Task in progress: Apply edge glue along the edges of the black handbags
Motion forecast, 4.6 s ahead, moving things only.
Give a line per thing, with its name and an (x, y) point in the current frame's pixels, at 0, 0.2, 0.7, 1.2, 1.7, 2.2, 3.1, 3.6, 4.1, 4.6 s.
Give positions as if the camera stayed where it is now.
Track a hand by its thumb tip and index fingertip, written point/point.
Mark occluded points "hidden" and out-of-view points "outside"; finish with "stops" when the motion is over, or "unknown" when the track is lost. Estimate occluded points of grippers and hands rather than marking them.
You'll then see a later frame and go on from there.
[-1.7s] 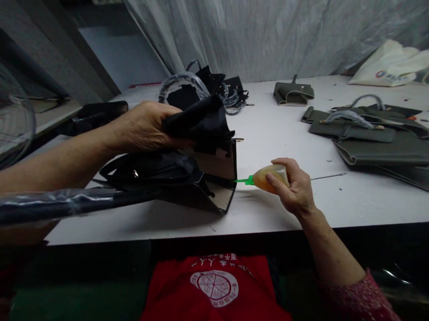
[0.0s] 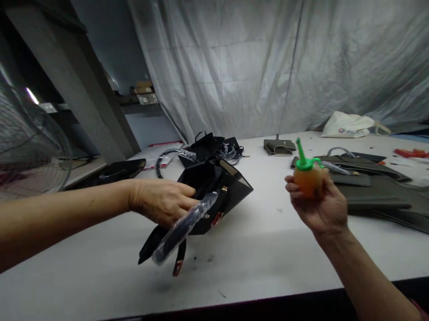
black handbag with plastic-wrapped handles: (201, 203) (206, 211) (209, 205) (202, 208) (197, 224) (201, 213) (203, 203) (209, 238) (209, 260) (210, 259)
glue bottle with green nozzle: (308, 178) (284, 173) (255, 182) (248, 182) (234, 180) (266, 178) (298, 198) (336, 229) (327, 246) (301, 231)
left hand: (188, 224)/(183, 226) (189, 245)/(189, 242) (195, 210)/(204, 218) (200, 183)/(217, 175) (225, 202)/(224, 188) (217, 185)/(214, 180) (214, 171)/(209, 167) (242, 204)/(241, 201) (248, 229)/(248, 227) (247, 229)/(248, 225)
right hand: (322, 167)/(296, 169) (297, 160)/(277, 168) (260, 166)/(243, 174) (261, 170)/(244, 171) (246, 166)/(236, 167) (277, 164)/(263, 163) (310, 184)/(294, 185) (346, 216)/(327, 206) (324, 239)/(329, 233) (298, 228)/(305, 220)

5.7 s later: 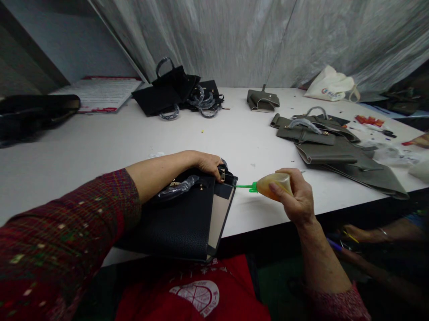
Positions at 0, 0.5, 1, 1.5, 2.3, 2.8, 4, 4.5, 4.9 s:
glue bottle with green nozzle: (273, 186) (269, 190) (268, 197) (267, 202) (266, 207) (268, 210) (269, 227) (266, 232) (265, 233)
right hand: (268, 183)/(275, 176) (267, 189)/(273, 179) (265, 194)/(270, 183) (263, 198)/(266, 188) (264, 208)/(267, 197) (266, 212)/(269, 199) (267, 231)/(270, 213) (263, 232)/(265, 215) (263, 239)/(266, 219)

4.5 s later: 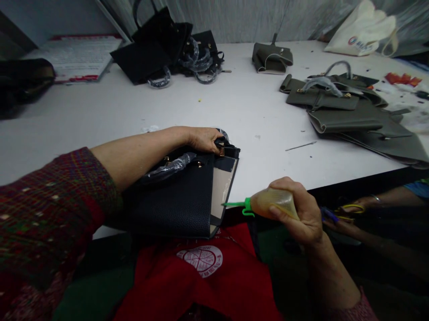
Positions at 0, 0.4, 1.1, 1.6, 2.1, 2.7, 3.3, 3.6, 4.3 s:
black handbag with plastic-wrapped handles: (176, 191) (176, 190) (175, 191) (174, 190) (171, 188) (168, 158) (153, 166) (155, 165) (151, 166)
glue bottle with green nozzle: (271, 204) (269, 206) (272, 210) (272, 208) (272, 207) (271, 178) (263, 178) (264, 180) (261, 175)
left hand: (222, 157)/(220, 152) (222, 156)/(221, 153) (222, 156)/(221, 153) (221, 156)/(220, 152) (217, 151)/(217, 147) (198, 109)/(194, 102) (188, 138)/(184, 120) (189, 134)/(184, 116) (186, 130)/(190, 118)
right hand: (268, 205)/(271, 187) (267, 211)/(271, 192) (268, 209)/(272, 192) (269, 212)/(274, 194) (268, 209)/(273, 193) (265, 181)/(275, 162) (260, 179)/(266, 165) (261, 180)/(268, 166) (257, 174)/(263, 162)

